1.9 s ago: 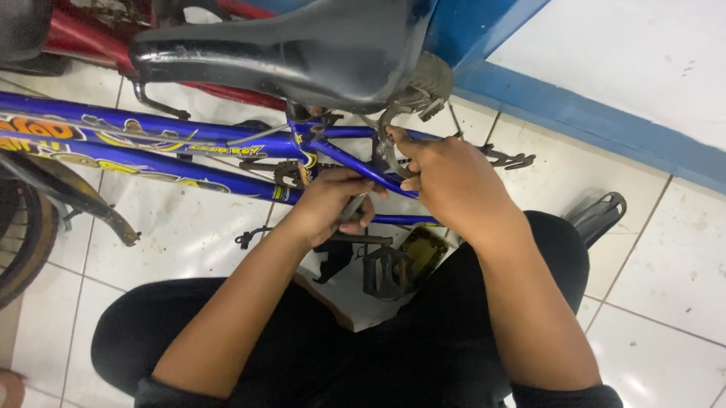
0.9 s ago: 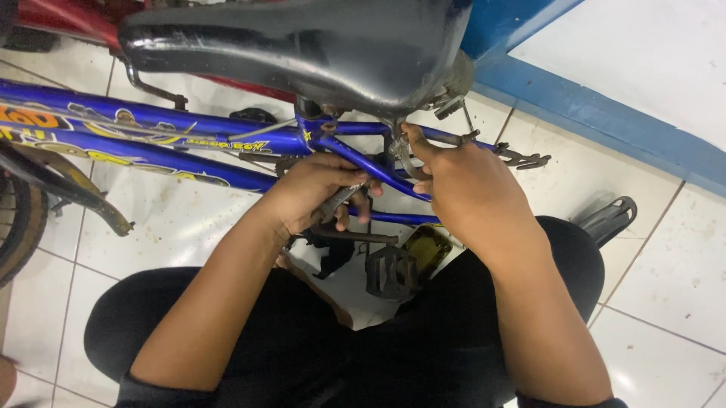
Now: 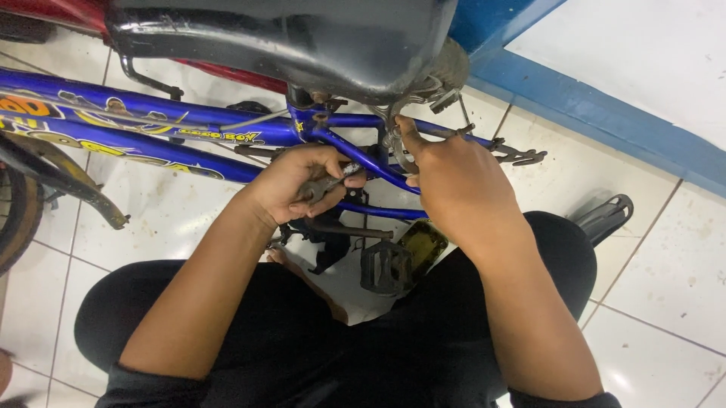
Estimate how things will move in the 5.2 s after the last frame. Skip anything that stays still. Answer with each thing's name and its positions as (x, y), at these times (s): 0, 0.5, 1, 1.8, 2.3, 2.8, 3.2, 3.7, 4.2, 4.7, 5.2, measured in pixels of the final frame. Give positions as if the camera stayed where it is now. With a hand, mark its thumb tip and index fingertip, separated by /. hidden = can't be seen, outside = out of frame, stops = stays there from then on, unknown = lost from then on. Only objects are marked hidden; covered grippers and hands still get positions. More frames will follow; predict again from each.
small silver wrench: (331, 182) (366, 199) (378, 192) (368, 203) (372, 197) (372, 191) (369, 189) (373, 186) (373, 189) (368, 186) (365, 186)
silver brake caliper: (399, 141) (398, 139) (396, 140) (400, 138) (408, 136) (408, 132) (406, 121) (413, 126) (411, 135) (404, 133) (408, 130)
left hand: (342, 172)/(341, 185) (362, 196)/(362, 221) (383, 199)/(375, 150) (376, 176)/(390, 182) (376, 174)/(388, 178) (361, 175)/(378, 171) (365, 175)/(384, 170) (370, 163)/(389, 168) (372, 163)/(390, 166) (365, 163)/(377, 150) (365, 160)/(371, 140)
right hand: (420, 180)/(404, 118) (415, 182)/(404, 121) (409, 183)/(404, 122) (422, 195)/(407, 107) (459, 159)/(431, 146) (417, 151)/(406, 135) (415, 153)/(407, 133) (464, 176)/(446, 150) (435, 199)/(432, 201) (447, 184)/(441, 182) (477, 182)/(461, 143)

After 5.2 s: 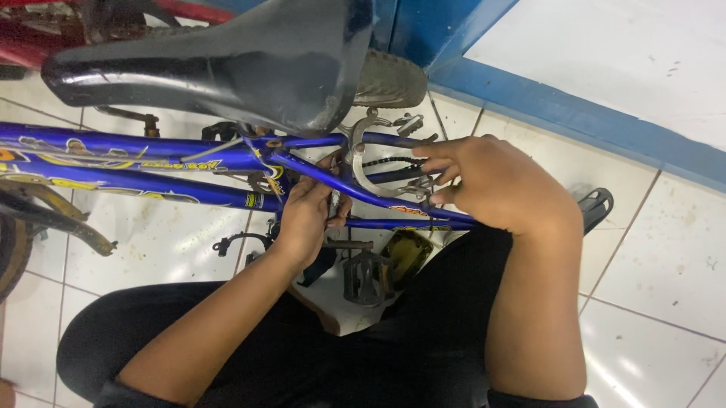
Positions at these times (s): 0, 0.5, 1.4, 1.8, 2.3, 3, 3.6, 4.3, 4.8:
small silver wrench: (335, 202) (335, 202) (330, 205) (330, 206) (342, 214) (352, 217) (361, 214) (355, 215) hidden
left hand: (330, 177)/(338, 156) (331, 178)/(340, 157) (333, 174)/(345, 176) (333, 186)/(345, 173) (342, 192)/(349, 180) (345, 189)/(343, 182) (347, 183)/(345, 185) (346, 182)/(344, 187) (349, 176)/(340, 186)
right hand: (434, 196)/(419, 157) (430, 199)/(421, 183) (369, 150)/(360, 139) (367, 147)/(361, 138) (371, 152)/(363, 143) (360, 151)/(358, 142) stops

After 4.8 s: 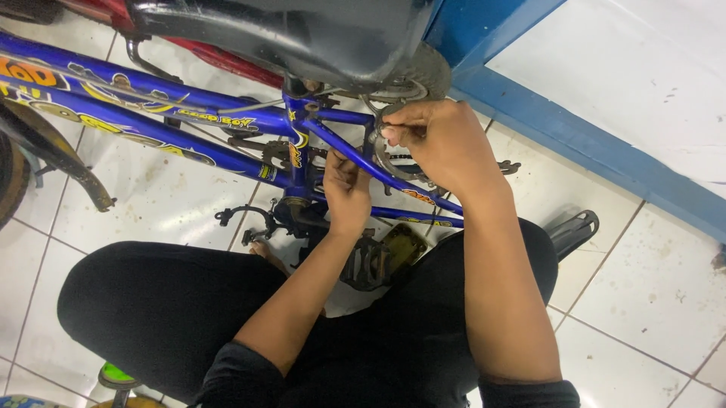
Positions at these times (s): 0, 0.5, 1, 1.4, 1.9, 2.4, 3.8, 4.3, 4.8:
small silver wrench: hidden hidden hidden (383, 192) (382, 190) (379, 193) (350, 173) (341, 186) (338, 177)
left hand: (367, 155)/(358, 162) (367, 157)/(362, 162) (365, 158)/(362, 138) (361, 157)/(361, 138) (363, 155)/(361, 139) (360, 152)/(362, 145) (359, 145)/(369, 156) (358, 151)/(361, 148) (350, 149)/(359, 148)
right hand: (389, 131)/(385, 121) (390, 131)/(385, 123) (390, 133)/(385, 124) (392, 132)/(387, 123) (389, 132)/(386, 124) (390, 127)/(386, 120) (374, 143)/(390, 98) (376, 147)/(379, 107) (369, 154)/(377, 119)

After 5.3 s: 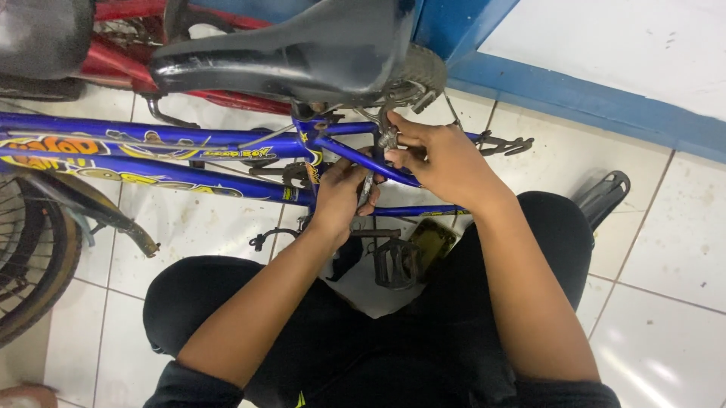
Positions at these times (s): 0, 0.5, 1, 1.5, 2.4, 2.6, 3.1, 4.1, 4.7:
small silver wrench: (366, 188) (369, 190) (381, 194) (371, 193) hidden hidden hidden (372, 183) (374, 185)
left hand: (367, 167)/(374, 157) (369, 164)/(378, 165) (370, 163)/(379, 162) (369, 169)/(376, 167) (365, 158)/(368, 151) (368, 159)/(371, 154) (383, 157)/(378, 152) (370, 147)/(375, 161) (377, 149)/(378, 161)
right hand: (394, 153)/(392, 117) (387, 149)/(396, 130) (396, 136)/(394, 126) (408, 141)/(402, 130) (409, 144)/(399, 126) (410, 145)/(398, 126) (408, 145)/(398, 129) stops

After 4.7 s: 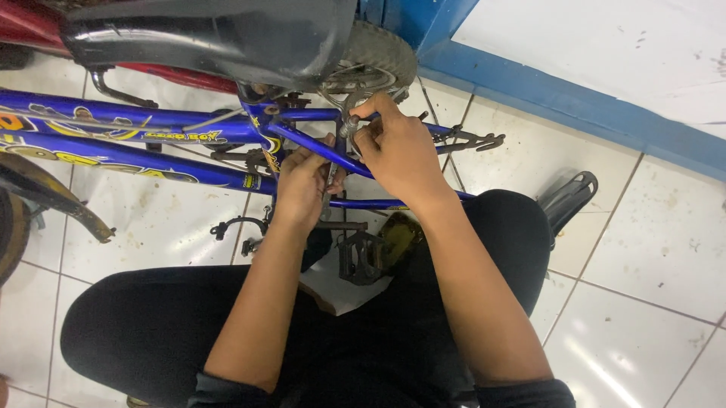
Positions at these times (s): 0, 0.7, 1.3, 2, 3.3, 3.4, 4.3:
small silver wrench: (331, 176) (339, 171) (330, 171) hidden (345, 170) stops
right hand: (369, 132)/(358, 120) (365, 132)/(356, 119) (364, 132)/(355, 119) (367, 125)/(353, 115) (344, 122)/(346, 118) (344, 124)/(347, 119) (348, 128)/(350, 120)

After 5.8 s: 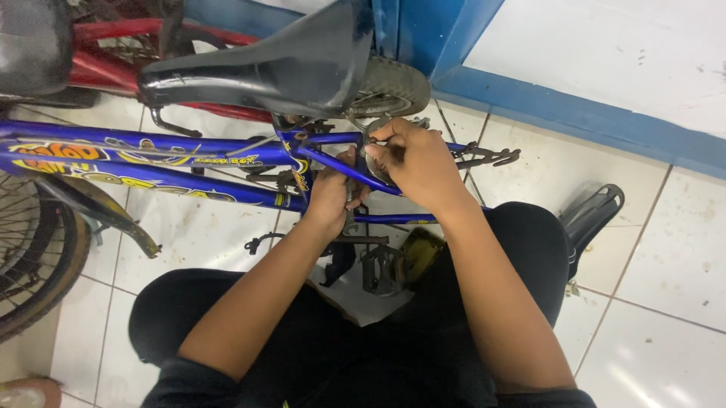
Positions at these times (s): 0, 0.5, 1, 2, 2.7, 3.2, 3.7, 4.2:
left hand: (352, 150)/(364, 164) (356, 165)/(363, 163) (352, 149)/(365, 166) (350, 156)/(362, 165) (351, 147)/(366, 171) (352, 154)/(354, 167) (349, 151)/(357, 164) (340, 164)/(356, 151)

